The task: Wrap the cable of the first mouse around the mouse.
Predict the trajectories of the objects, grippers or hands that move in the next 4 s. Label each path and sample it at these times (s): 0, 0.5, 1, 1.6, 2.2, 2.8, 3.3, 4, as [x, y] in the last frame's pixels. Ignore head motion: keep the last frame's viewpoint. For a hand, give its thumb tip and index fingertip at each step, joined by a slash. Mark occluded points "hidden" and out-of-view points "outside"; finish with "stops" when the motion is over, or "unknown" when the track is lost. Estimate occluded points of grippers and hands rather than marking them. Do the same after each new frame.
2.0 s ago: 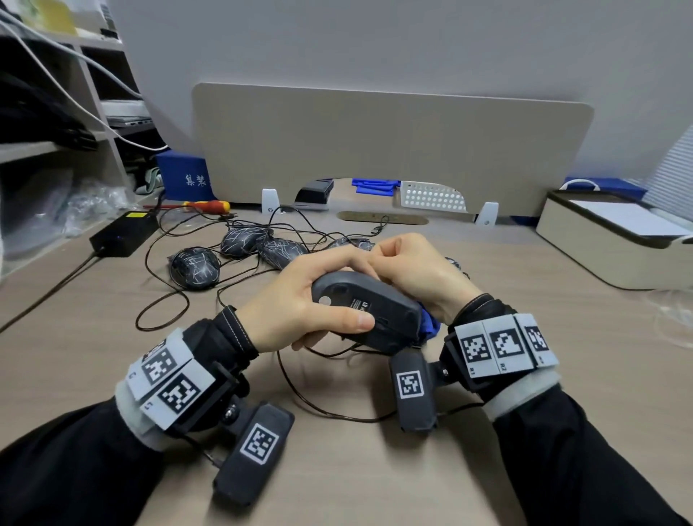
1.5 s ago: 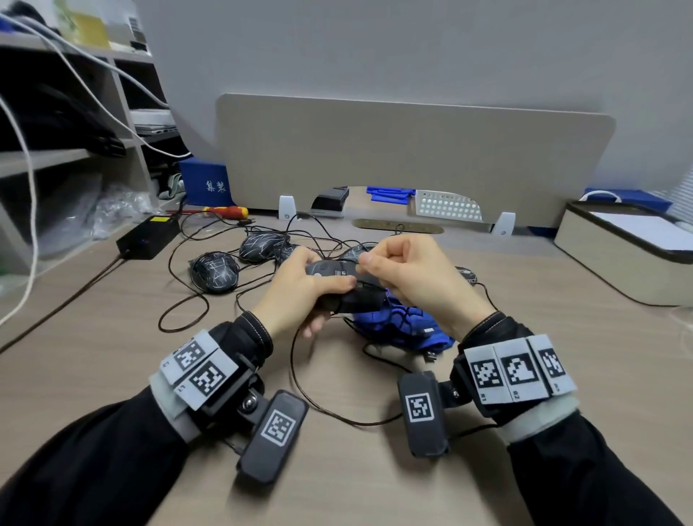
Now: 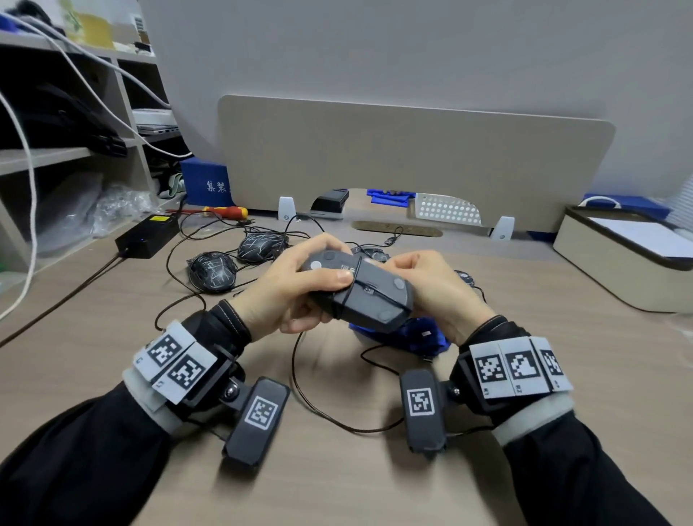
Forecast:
plain black wired mouse: [360, 291] [329, 272] [343, 253] [345, 290] [315, 238] [341, 288] [323, 261] [329, 257]
left hand: [351, 275]/[347, 265] [331, 257]/[313, 251] [325, 236]/[331, 237] [344, 274]/[331, 269] [303, 228]/[303, 231] [344, 272]/[334, 265] [325, 246]/[309, 244] [320, 241]/[307, 247]
right hand: [358, 273]/[387, 294] [353, 267]/[351, 274] [344, 288]/[344, 311] [370, 259]/[373, 275] [344, 294]/[336, 316] [379, 245]/[382, 274] [348, 270]/[345, 283] [333, 305]/[329, 327]

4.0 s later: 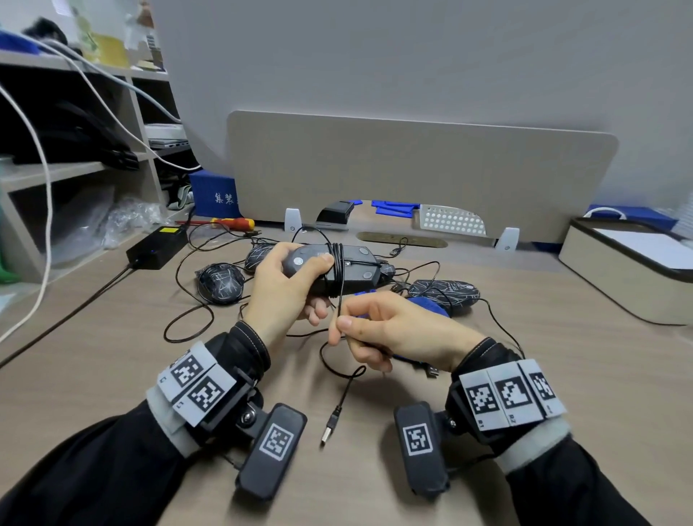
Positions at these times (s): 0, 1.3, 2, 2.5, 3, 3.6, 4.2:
plain black wired mouse: [336, 269] [331, 269] [362, 306] [327, 278] [342, 279] [334, 271] [343, 279]
left hand: [327, 254]/[315, 259] [324, 255]/[318, 262] [362, 287]/[354, 285] [324, 263]/[316, 267] [334, 274]/[335, 283] [328, 268]/[316, 259] [348, 287]/[342, 258]
right hand: [340, 317]/[336, 339] [343, 296]/[335, 313] [369, 274]/[381, 296] [349, 294]/[333, 305] [360, 301]/[362, 315] [377, 276]/[382, 265] [373, 266]/[371, 283]

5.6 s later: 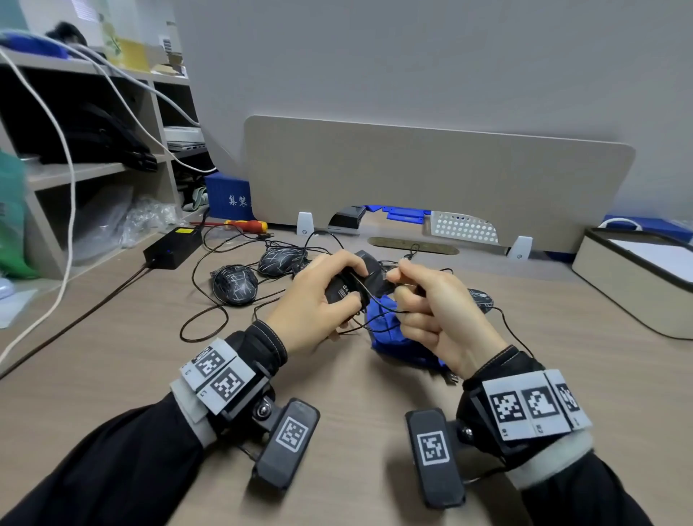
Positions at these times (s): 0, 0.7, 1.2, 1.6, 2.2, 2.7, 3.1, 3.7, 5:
plain black wired mouse: [354, 282] [339, 275] [348, 282] [355, 285] [358, 294] [363, 299] [370, 305] [344, 286] [374, 288]
left hand: [356, 296]/[370, 278] [342, 285]/[353, 271] [349, 290]/[355, 277] [357, 293]/[367, 280] [364, 298]/[371, 286] [370, 300]/[373, 289] [367, 313]/[381, 296] [342, 284]/[347, 271] [374, 272]/[389, 270]
right hand: [401, 263]/[394, 281] [408, 278]/[389, 275] [391, 277]/[376, 296] [388, 279]/[388, 301] [385, 286]/[390, 292] [385, 292]/[387, 288] [386, 273]/[387, 260] [376, 284]/[382, 275] [386, 272]/[374, 287]

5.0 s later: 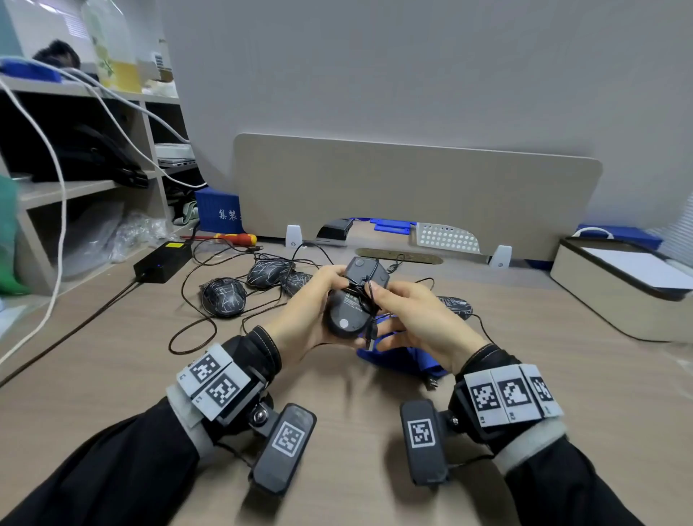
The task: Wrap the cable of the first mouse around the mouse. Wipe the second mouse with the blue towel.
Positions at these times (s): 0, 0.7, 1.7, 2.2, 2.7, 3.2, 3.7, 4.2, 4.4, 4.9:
plain black wired mouse: [355, 298] [508, 271] [524, 295] [524, 312] [518, 309] stops
blue towel: [401, 356] [401, 356] [401, 356] [401, 356] [401, 356] [411, 309] [447, 295] [510, 285] [513, 297] [491, 290]
black mouse with white crackle pattern: [455, 308] [455, 308] [455, 308] [455, 308] [455, 308] [455, 308] [448, 311] [442, 313] [458, 308] [416, 243]
left hand: [356, 283]/[371, 280] [506, 258]/[508, 269] [541, 264]/[545, 297] [523, 266]/[521, 296] [437, 259]/[445, 265] [370, 282]/[379, 289] [454, 278]/[455, 273] [471, 305]/[465, 286] [456, 328]/[446, 313] [443, 241]/[413, 208]
right hand: [367, 283]/[356, 297] [503, 269]/[498, 260] [528, 310]/[507, 292] [534, 307]/[506, 293] [442, 310]/[443, 303] [448, 258]/[439, 237] [474, 221]/[468, 215] [515, 258]/[507, 239] [515, 270]/[506, 253] [487, 266]/[479, 255]

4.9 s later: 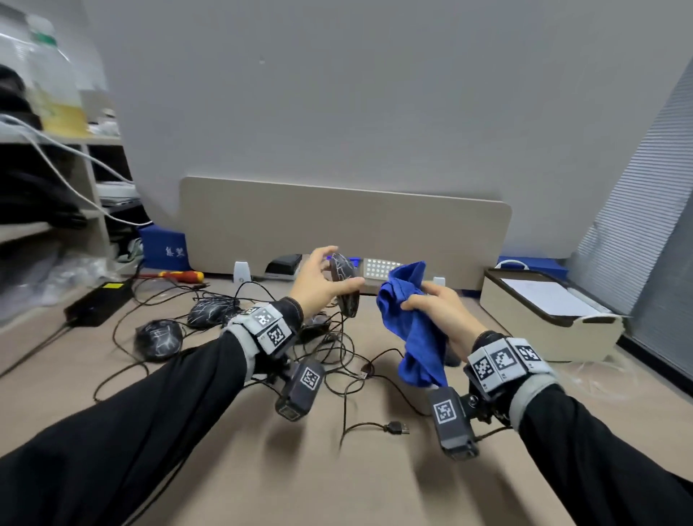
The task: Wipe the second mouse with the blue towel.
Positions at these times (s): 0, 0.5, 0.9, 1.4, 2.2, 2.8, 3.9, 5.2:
blue towel: [415, 323] [336, 349] [324, 360] [319, 371] [318, 416] [332, 354] [304, 374] [307, 407]
black mouse with white crackle pattern: [344, 283] [288, 325] [272, 338] [278, 351] [259, 338] [279, 351] [272, 355] [282, 371]
left hand: [363, 282]/[339, 252] [268, 300]/[293, 317] [260, 320]/[277, 323] [273, 322]/[296, 334] [253, 316]/[268, 322] [270, 332]/[290, 336] [268, 330]/[287, 334] [278, 330]/[298, 331]
right hand: [400, 305]/[396, 294] [324, 314]/[317, 298] [317, 330]/[308, 316] [305, 338]/[308, 334] [308, 409]/[307, 410] [338, 312]/[336, 299] [306, 328]/[302, 314] [295, 338]/[286, 330]

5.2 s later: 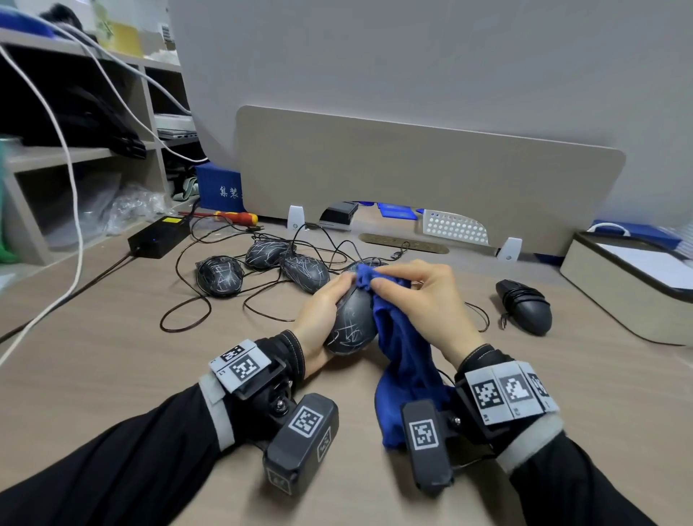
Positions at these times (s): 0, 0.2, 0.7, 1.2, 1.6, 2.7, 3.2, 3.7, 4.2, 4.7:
blue towel: [403, 358] [401, 361] [399, 361] [401, 362] [394, 376] [398, 364] [395, 378] [396, 374] [393, 376] [401, 361]
black mouse with white crackle pattern: [353, 319] [346, 320] [347, 319] [344, 310] [340, 301] [352, 322] [342, 302] [336, 300] stops
left hand: [351, 274]/[371, 278] [346, 277]/[375, 287] [343, 274]/[369, 282] [335, 275]/[376, 292] [331, 272]/[366, 296] [354, 280]/[377, 286] [334, 266]/[351, 278] [329, 267]/[366, 298] [331, 267]/[366, 299] [334, 261]/[357, 281]
right hand: [373, 283]/[368, 272] [358, 299]/[350, 286] [362, 292]/[357, 279] [360, 304]/[355, 289] [346, 335]/[336, 322] [356, 308]/[348, 295] [347, 344]/[338, 334] [347, 328]/[340, 317] [347, 338]/[339, 327] [375, 287]/[376, 284]

